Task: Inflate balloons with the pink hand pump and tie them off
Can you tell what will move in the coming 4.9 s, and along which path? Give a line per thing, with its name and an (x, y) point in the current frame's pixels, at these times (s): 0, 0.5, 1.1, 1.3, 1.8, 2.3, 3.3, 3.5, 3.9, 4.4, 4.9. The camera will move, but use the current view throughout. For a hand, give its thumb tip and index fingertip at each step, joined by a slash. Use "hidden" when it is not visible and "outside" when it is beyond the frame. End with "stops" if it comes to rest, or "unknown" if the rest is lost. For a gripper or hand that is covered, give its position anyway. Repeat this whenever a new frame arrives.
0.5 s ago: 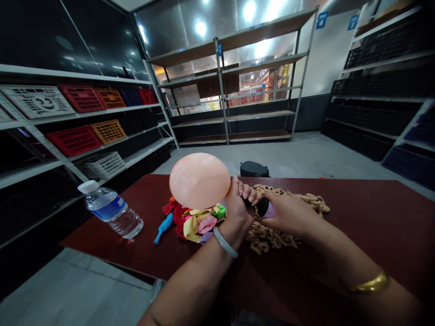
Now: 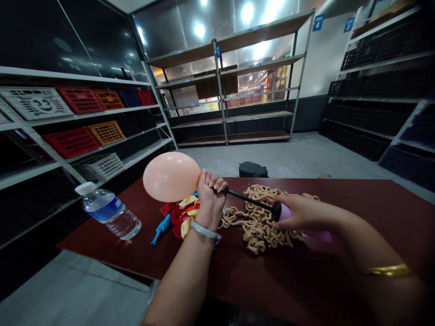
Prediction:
peach balloon: (172, 177) (197, 179) (170, 179) (187, 178) (194, 176) (171, 181) (168, 178) (182, 179) (202, 178) (186, 182) (201, 166)
pink hand pump: (304, 224) (285, 223) (309, 224) (300, 223) (287, 222) (303, 225) (309, 224) (310, 223) (290, 220) (286, 214) (366, 210)
left hand: (207, 169)/(207, 184) (236, 177)/(240, 196) (209, 169)/(210, 185) (223, 173)/(225, 189) (231, 174)/(234, 191) (211, 170)/(212, 186) (208, 168)/(209, 183) (218, 172)/(220, 187) (239, 178)/(243, 194) (222, 175)/(227, 186) (233, 175)/(235, 185)
right hand: (277, 224)/(271, 210) (256, 221)/(254, 207) (280, 226)/(271, 208) (270, 223)/(266, 205) (259, 222)/(255, 203) (271, 224)/(264, 201) (281, 224)/(270, 208) (279, 225)/(271, 206) (261, 222)/(258, 202) (260, 212)/(254, 195) (324, 193)/(336, 190)

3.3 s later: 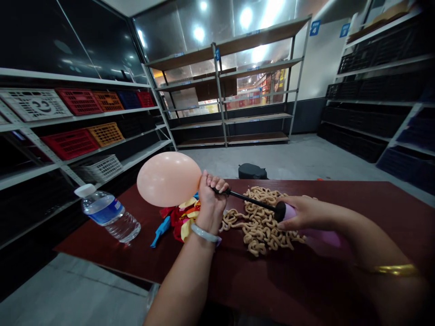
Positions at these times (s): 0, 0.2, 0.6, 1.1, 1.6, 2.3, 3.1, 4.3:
peach balloon: (169, 179) (183, 181) (203, 180) (187, 184) (202, 168) (266, 167) (272, 152) (249, 165)
pink hand pump: (310, 225) (311, 225) (291, 222) (287, 216) (366, 212) (371, 222) stops
left hand: (209, 170)/(210, 185) (219, 174)/(221, 188) (240, 180)/(244, 196) (223, 177)/(228, 188) (233, 176)/(236, 186) (274, 200)/(273, 204) (255, 182)/(255, 191) (254, 185)/(256, 189)
right hand: (282, 226)/(271, 210) (280, 227)/(272, 208) (263, 224)/(258, 203) (261, 214)/(255, 197) (324, 194)/(336, 192) (264, 201)/(261, 184) (266, 189)/(261, 191) (266, 190)/(264, 191)

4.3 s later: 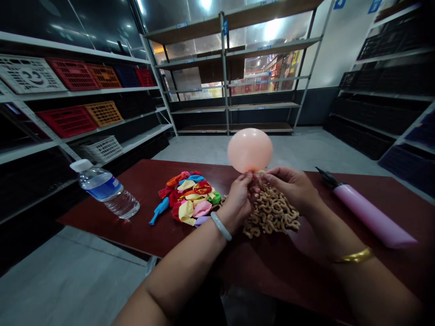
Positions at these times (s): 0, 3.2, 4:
peach balloon: (250, 150) (287, 140) (280, 149)
tan elastic tie: (262, 173) (265, 184) (251, 182)
left hand: (253, 171)/(255, 175) (263, 178)/(259, 177) (258, 171)/(259, 175)
right hand: (265, 176)/(263, 177) (267, 176)/(258, 180) (257, 191)/(248, 187)

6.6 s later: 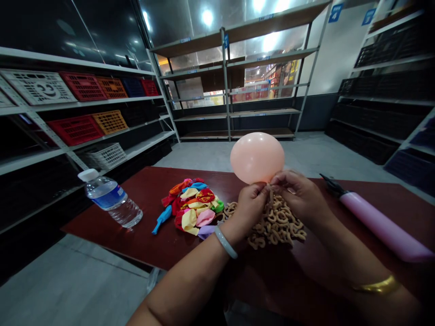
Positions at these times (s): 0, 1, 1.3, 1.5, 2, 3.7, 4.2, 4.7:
peach balloon: (258, 158) (267, 160) (266, 153) (257, 156) (229, 168) hidden hidden hidden
pink hand pump: (377, 224) (377, 224) (377, 224) (377, 224) (377, 224) (375, 217) (291, 189) (293, 194)
red balloon with gold print: hidden hidden hidden hidden hidden (239, 170) (220, 170) (228, 173)
tan elastic tie: (271, 189) (271, 182) (268, 183) (264, 174) hidden hidden hidden hidden
left hand: (271, 186)/(270, 199) (268, 185)/(272, 193) (270, 188)/(273, 190) (264, 186)/(263, 182) (265, 190)/(269, 185) (244, 171)/(245, 170) (222, 167)/(224, 166) (236, 169)/(238, 171)
right hand: (273, 185)/(273, 185) (278, 181)/(278, 185) (267, 180)/(268, 183) (263, 170)/(267, 178) (235, 164)/(238, 169) (343, 209)/(358, 201) (281, 189)/(277, 170) (285, 197)/(279, 177)

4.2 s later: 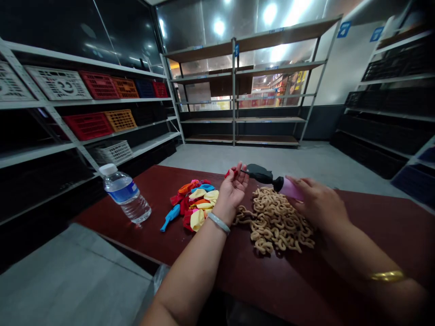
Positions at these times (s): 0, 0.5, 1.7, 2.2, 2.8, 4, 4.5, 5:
pink hand pump: (302, 195) (305, 199) (300, 204) (300, 204) (292, 207) hidden hidden (299, 212)
red balloon with gold print: (230, 172) (238, 176) (237, 182) (238, 185) (233, 189) (218, 176) (205, 169) (217, 173)
left hand: (233, 169)/(235, 169) (247, 172)/(248, 174) (246, 171)/(255, 176) (258, 176)/(260, 181) (246, 174)/(248, 173) (238, 171)/(243, 188) (225, 163)/(231, 181) (239, 169)/(243, 188)
right hand: (291, 195)/(288, 176) (294, 203)/(289, 183) (287, 208)/(283, 188) (288, 207)/(283, 187) (285, 213)/(277, 189) unknown

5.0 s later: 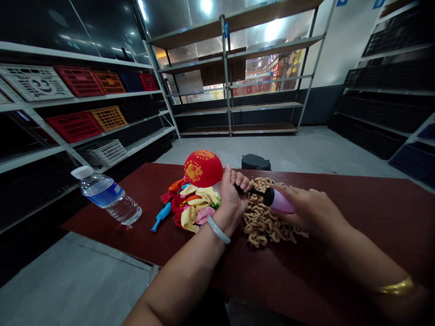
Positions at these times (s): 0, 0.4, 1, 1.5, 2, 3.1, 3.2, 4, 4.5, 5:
pink hand pump: (291, 206) (285, 206) (292, 208) (288, 208) (295, 209) (296, 209) (292, 209) (309, 207) (289, 211) (300, 201)
red balloon with gold print: (203, 168) (201, 165) (200, 166) (192, 161) (192, 164) (192, 163) (202, 165) (180, 162) (209, 166) (166, 158)
left hand: (227, 163)/(233, 183) (225, 160)/(231, 181) (225, 162)/(228, 181) (224, 159)/(226, 179) (220, 160)/(223, 179) (223, 162)/(225, 179) (234, 166)/(237, 184) (214, 157)/(219, 176) (241, 168)/(249, 190) (204, 154)/(209, 174)
right hand: (276, 207)/(271, 184) (271, 209)/(266, 184) (277, 210)/(273, 187) (274, 212)/(267, 186) (282, 212)/(273, 188) (282, 214)/(272, 191) (279, 214)/(268, 191) (295, 213)/(281, 192) (278, 215)/(267, 194) (280, 204)/(276, 180)

